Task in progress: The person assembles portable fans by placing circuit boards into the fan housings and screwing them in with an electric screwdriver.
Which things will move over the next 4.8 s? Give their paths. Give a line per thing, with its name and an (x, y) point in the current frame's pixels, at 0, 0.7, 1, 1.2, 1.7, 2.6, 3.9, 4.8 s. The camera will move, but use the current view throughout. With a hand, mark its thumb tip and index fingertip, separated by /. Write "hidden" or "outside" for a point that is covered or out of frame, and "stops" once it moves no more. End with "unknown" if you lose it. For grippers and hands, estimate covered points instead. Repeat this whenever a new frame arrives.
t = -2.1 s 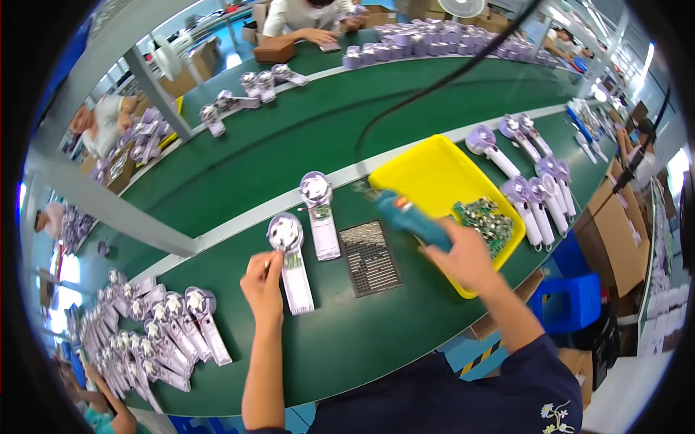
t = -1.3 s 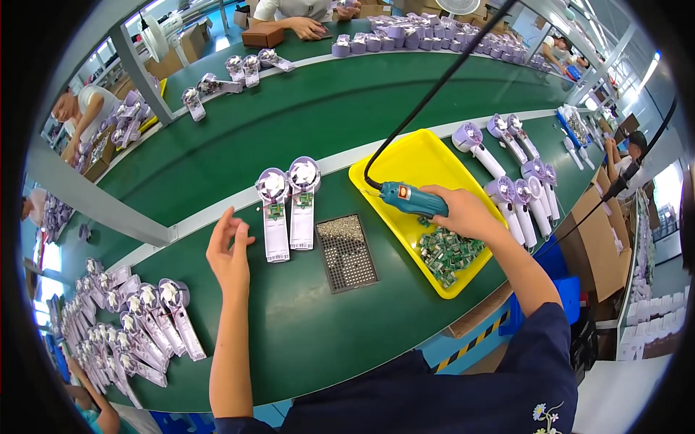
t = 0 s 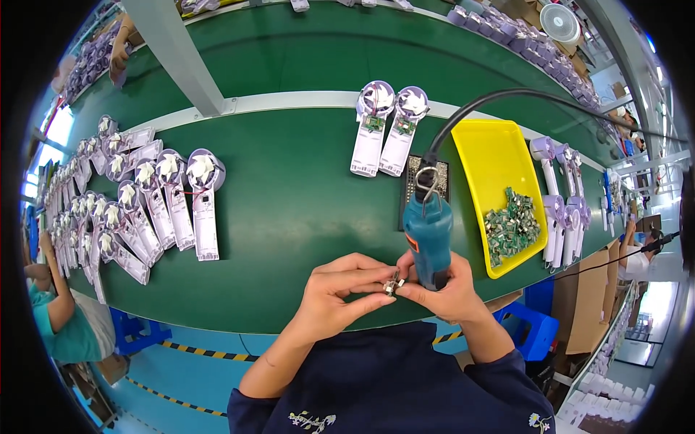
teal electric screwdriver: (430, 239) (431, 230) (408, 233) (414, 229) (411, 230) (410, 237) (439, 222) (422, 238)
lilac portable fan housing: (204, 201) (204, 201) (204, 201) (204, 201) (204, 201) (252, 238) (353, 255) (377, 268)
lilac portable fan housing: (175, 197) (175, 197) (175, 197) (175, 197) (175, 197) (218, 231) (305, 249) (311, 246)
lilac portable fan housing: (155, 202) (155, 202) (155, 202) (155, 202) (155, 202) (191, 224) (263, 248) (263, 248)
lilac portable fan housing: (139, 218) (139, 218) (139, 218) (139, 218) (139, 218) (166, 240) (230, 258) (230, 258)
small green circuit board: (393, 284) (385, 272) (371, 275) (372, 271) (374, 269) (371, 279) (403, 260) (391, 278)
left hand: (386, 298)/(393, 269) (377, 278)/(380, 259) (364, 287)/(365, 263) (369, 286)/(358, 254) (370, 286)/(358, 253) (249, 210)/(210, 177) (353, 266)/(356, 248) (361, 280)/(368, 265)
right hand: (399, 290)/(403, 265) (389, 283)/(407, 248) (378, 280)/(380, 260) (380, 277)/(380, 259) (384, 277)/(383, 256) (379, 280)/(379, 271) (410, 259)/(412, 249) (397, 278)/(400, 267)

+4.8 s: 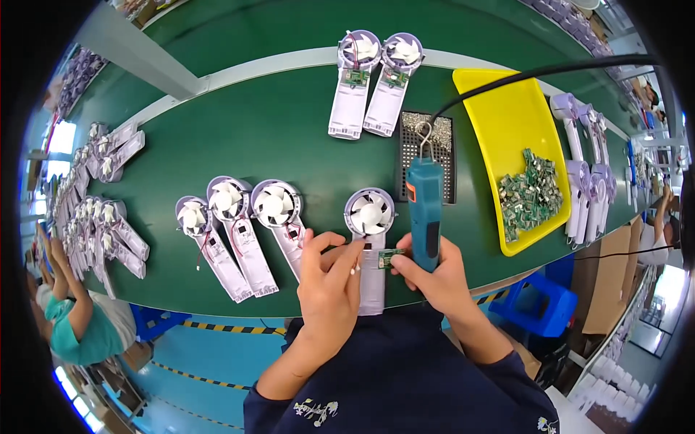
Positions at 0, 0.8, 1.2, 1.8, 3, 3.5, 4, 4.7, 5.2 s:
teal electric screwdriver: (425, 212) (418, 213) (418, 225) (411, 230) (431, 218) (421, 236) (404, 234) (548, 242) (559, 199)
small green circuit board: (389, 258) (378, 258) (374, 262) (369, 260) (373, 257) (374, 258) (373, 257) (373, 250) (378, 242)
left hand: (353, 261)/(359, 246) (359, 259)/(357, 250) (357, 261)/(354, 252) (352, 251)/(352, 246) (364, 270)/(365, 247) (365, 272)/(368, 250) (362, 271)/(367, 249) (370, 263)/(372, 240) (377, 257)/(371, 235)
right hand: (395, 259)/(400, 245) (383, 258)/(394, 245) (379, 263)/(393, 251) (370, 267)/(388, 253) (384, 264)/(393, 242) (381, 277)/(392, 253) (382, 282)/(390, 257) (568, 296)/(509, 234) (582, 267)/(528, 163)

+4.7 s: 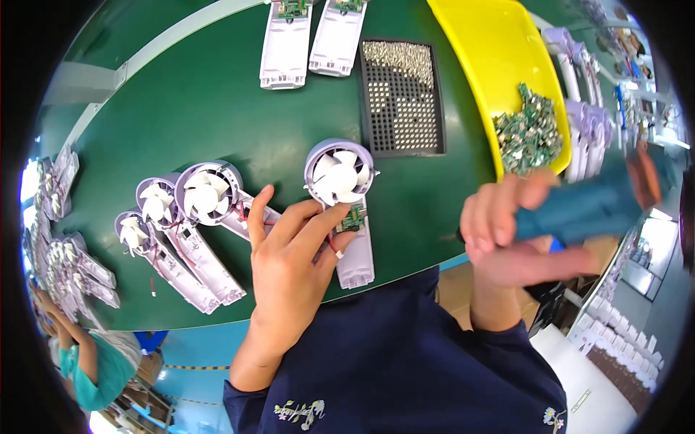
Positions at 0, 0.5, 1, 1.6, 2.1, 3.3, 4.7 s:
teal electric screwdriver: (576, 208) (595, 157) (579, 124) (558, 70) (557, 66) (531, 305) (425, 155)
lilac portable fan housing: (346, 213) (350, 203) (347, 197) (342, 188) (342, 187) (348, 182) (360, 188)
small green circuit board: (349, 219) (353, 209) (351, 203) (346, 194) (346, 193) (352, 187) (364, 199)
left hand: (347, 235)/(345, 207) (355, 226)/(343, 201) (351, 220)/(340, 195) (341, 215)/(332, 186) (342, 213)/(333, 186) (350, 203)/(340, 181) (363, 213)/(353, 182)
right hand: (595, 276)/(528, 195) (611, 241)/(562, 106) (606, 223)/(531, 78) (595, 162)/(491, 35) (583, 163)/(462, 34) (521, 365)/(466, 257) (378, 207)/(381, 180)

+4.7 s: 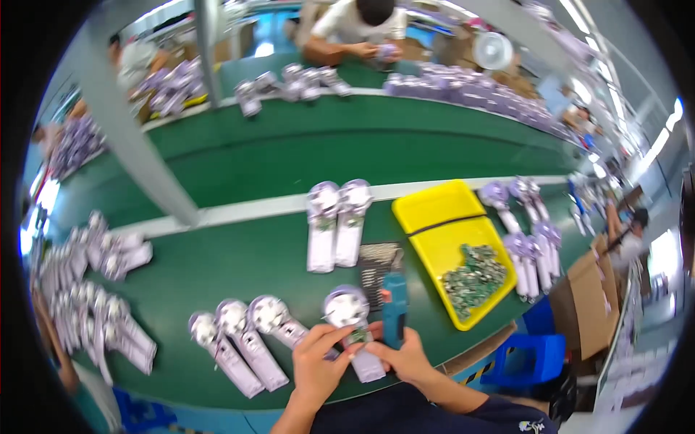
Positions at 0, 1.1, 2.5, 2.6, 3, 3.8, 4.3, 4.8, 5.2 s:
teal electric screwdriver: (394, 309) (376, 311) (374, 310) (370, 309) (364, 310) (371, 291) (358, 244) (441, 241) (447, 240)
lilac portable fan housing: (355, 332) (337, 336) (338, 336) (336, 333) (331, 333) (328, 316) (288, 249) (275, 233) (290, 245)
small green circuit board: (357, 336) (340, 338) (342, 337) (339, 336) (334, 336) (331, 317) (291, 250) (277, 231) (290, 242)
left hand: (358, 346)/(350, 327) (340, 353)/(337, 336) (341, 351)/(338, 336) (342, 349)/(338, 335) (336, 349)/(332, 332) (319, 322)/(320, 309) (277, 243)/(282, 235) (268, 225)/(270, 223) (286, 253)/(285, 225)
right hand: (368, 343)/(369, 328) (353, 347)/(357, 341) (355, 347)/(357, 341) (351, 344)/(354, 339) (348, 344)/(349, 340) (344, 326)/(348, 321) (335, 275)/(335, 274) (446, 272)/(449, 259) (450, 267)/(457, 254)

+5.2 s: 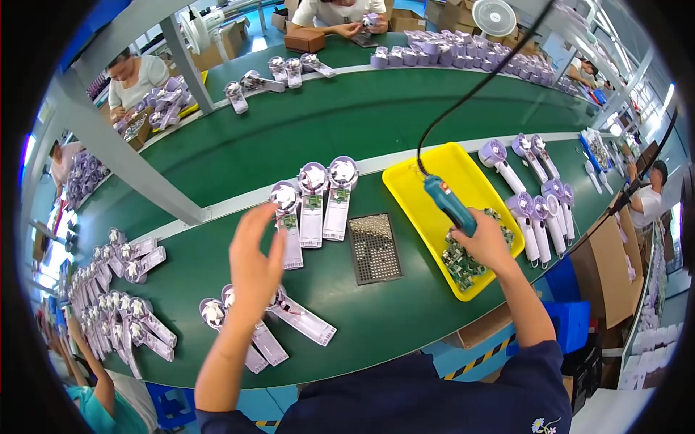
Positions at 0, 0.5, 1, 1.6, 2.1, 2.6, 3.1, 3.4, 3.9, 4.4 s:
teal electric screwdriver: (450, 206) (394, 262) (399, 297) (393, 302) (395, 299) (386, 285) (394, 287) (385, 296) (360, 322) (388, 297)
lilac portable fan housing: (296, 315) (296, 315) (296, 315) (296, 315) (296, 315) (288, 306) (313, 310) (337, 331) (341, 334) (346, 331)
small green circuit board: hidden (362, 315) (361, 333) (363, 344) (369, 345) (361, 326) (368, 327) (363, 327) (346, 336) (347, 334)
left hand: (279, 231)/(275, 205) (356, 318)/(354, 297) (352, 340)/(342, 320) (357, 353)/(346, 334) (356, 355)/(337, 334) (293, 314)/(287, 299) (313, 320)/(313, 311) (326, 328)/(321, 323) (333, 328)/(326, 325) (333, 332)/(332, 325)
right hand: (454, 234)/(462, 220) (366, 310)/(367, 285) (365, 347)/(363, 323) (371, 357)/(364, 337) (373, 357)/(364, 332) (366, 337)/(354, 314) (370, 340)/(365, 315) (363, 339)/(365, 318) (351, 349)/(353, 324) (357, 334)/(365, 317)

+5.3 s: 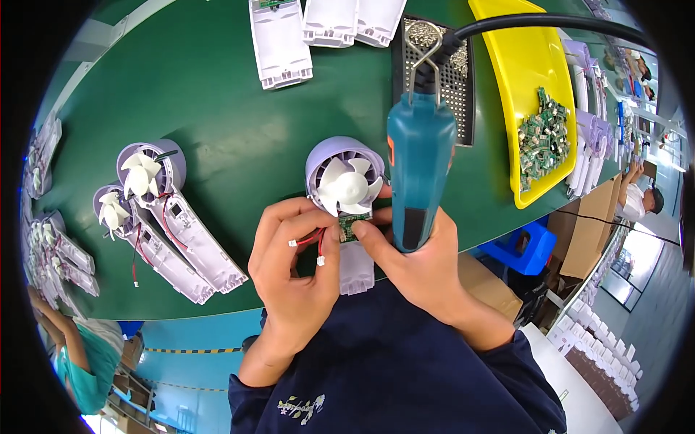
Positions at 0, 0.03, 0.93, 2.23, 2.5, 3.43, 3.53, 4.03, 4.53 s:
teal electric screwdriver: (418, 171) (418, 172) (620, 138) (628, 257) (585, 297) (453, 157) (417, 154) (428, 154) (420, 153)
lilac portable fan housing: (350, 217) (349, 217) (362, 165) (368, 161) (366, 163) (356, 158) (345, 179) (364, 190) (358, 190)
small green circuit board: (353, 227) (352, 228) (364, 171) (374, 165) (372, 167) (358, 162) (347, 186) (364, 197) (357, 196)
left hand: (332, 230)/(326, 217) (331, 230)/(326, 217) (358, 189)/(351, 160) (365, 186)/(358, 157) (366, 184)/(360, 155) (339, 179)/(336, 151) (328, 200)/(325, 170) (343, 209)/(342, 181) (334, 213)/(335, 183)
right hand: (360, 228)/(376, 201) (360, 227)/(376, 201) (621, 229)/(599, 76) (607, 344)/(614, 208) (548, 364)/(546, 232) (398, 198)/(409, 170) (379, 215)/(386, 175) (376, 220)/(374, 183) (372, 218)/(376, 189)

